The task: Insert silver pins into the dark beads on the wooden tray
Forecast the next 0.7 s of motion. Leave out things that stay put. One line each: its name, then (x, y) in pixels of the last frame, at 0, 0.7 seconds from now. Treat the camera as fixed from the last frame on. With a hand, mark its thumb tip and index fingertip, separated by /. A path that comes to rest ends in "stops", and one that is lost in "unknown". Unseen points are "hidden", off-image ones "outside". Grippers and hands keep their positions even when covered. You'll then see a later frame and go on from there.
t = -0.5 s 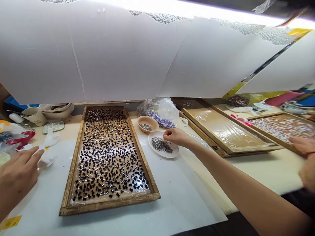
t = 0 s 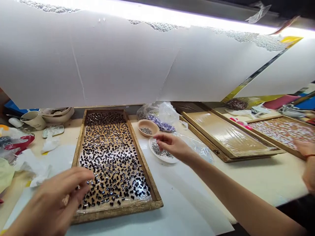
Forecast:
left hand: (94, 190)/(99, 184) (114, 182)/(110, 187)
right hand: (155, 144)/(152, 141) (111, 176)/(103, 177)

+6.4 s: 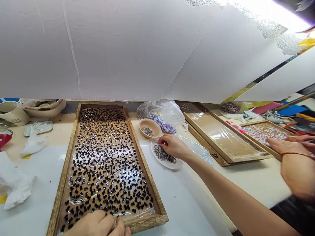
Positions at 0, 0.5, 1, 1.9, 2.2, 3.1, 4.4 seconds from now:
right hand: (162, 144)/(160, 145) (166, 143)/(165, 145) (148, 164)/(147, 164) (122, 208)/(120, 216) (129, 174)/(127, 178) (127, 138)/(127, 141) (132, 134)/(128, 135)

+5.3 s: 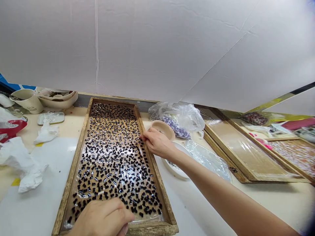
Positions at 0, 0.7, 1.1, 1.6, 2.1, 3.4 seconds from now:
left hand: (121, 217)/(135, 221) outside/(162, 232) outside outside/(70, 222) (51, 229)/(60, 210) outside
right hand: (148, 139)/(143, 142) outside unknown

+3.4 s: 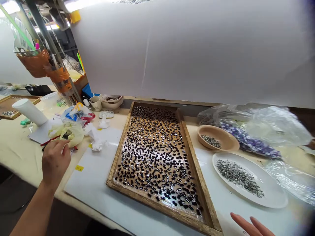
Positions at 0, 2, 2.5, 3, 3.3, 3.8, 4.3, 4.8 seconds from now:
clear glue cone wrapped in white tissue: (104, 123) (105, 113) (157, 160) (155, 142) (157, 143) (157, 142) (162, 125) (158, 120)
left hand: (68, 146)/(71, 141) (101, 114)/(102, 116) (155, 150)/(150, 150) (158, 133)/(153, 138) (161, 135)/(156, 141) (155, 130)/(152, 133) (166, 136)/(168, 128) (159, 127)/(159, 124)

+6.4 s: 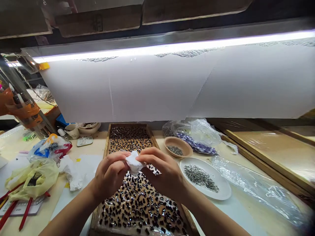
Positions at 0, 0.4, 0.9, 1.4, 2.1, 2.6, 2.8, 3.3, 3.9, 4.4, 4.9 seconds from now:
clear glue cone wrapped in white tissue: (134, 163) (137, 160) (133, 162) (133, 165) (132, 163) (131, 165) (131, 163) (130, 162) (133, 162) (134, 162) (141, 154)
left hand: (125, 166)/(133, 167) (133, 158)/(131, 155) (135, 163)/(132, 162) (137, 164)/(133, 169) (134, 164)/(131, 169) (131, 163)/(131, 166) (128, 159)/(131, 161) (133, 161)/(133, 164) (135, 164)/(134, 164) (134, 161)/(132, 164) (116, 144)/(120, 144)
right hand: (141, 164)/(136, 162) (138, 162)/(140, 161) (136, 161)/(135, 158) (135, 162)/(137, 162) (138, 161)/(136, 161) (140, 162)/(133, 163) (139, 161)/(133, 160) (137, 165)/(132, 160) (136, 163)/(137, 163) (135, 164)/(138, 164) (145, 155)/(148, 154)

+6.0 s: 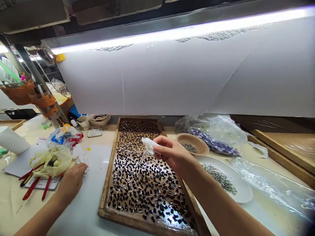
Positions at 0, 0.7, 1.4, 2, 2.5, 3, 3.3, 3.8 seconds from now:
clear glue cone wrapped in white tissue: (149, 146) (147, 147) (145, 151) (144, 153) (145, 152) (155, 154) (149, 155) (148, 156)
crumpled white tissue: (81, 156) (87, 156) (96, 150) stops
left hand: (81, 173)/(90, 169) (83, 165)/(88, 165) (94, 160)/(97, 153) (142, 154)/(141, 158) (143, 155)/(143, 156) (143, 156)/(142, 154) (141, 157)/(141, 155) (144, 155)/(141, 154)
right hand: (152, 147)/(154, 147) (150, 148)/(152, 148) (148, 152)/(151, 152) (147, 153)/(148, 152) (150, 151)/(150, 152) (159, 151)/(156, 152) (155, 153)/(152, 153) (153, 154)/(151, 154)

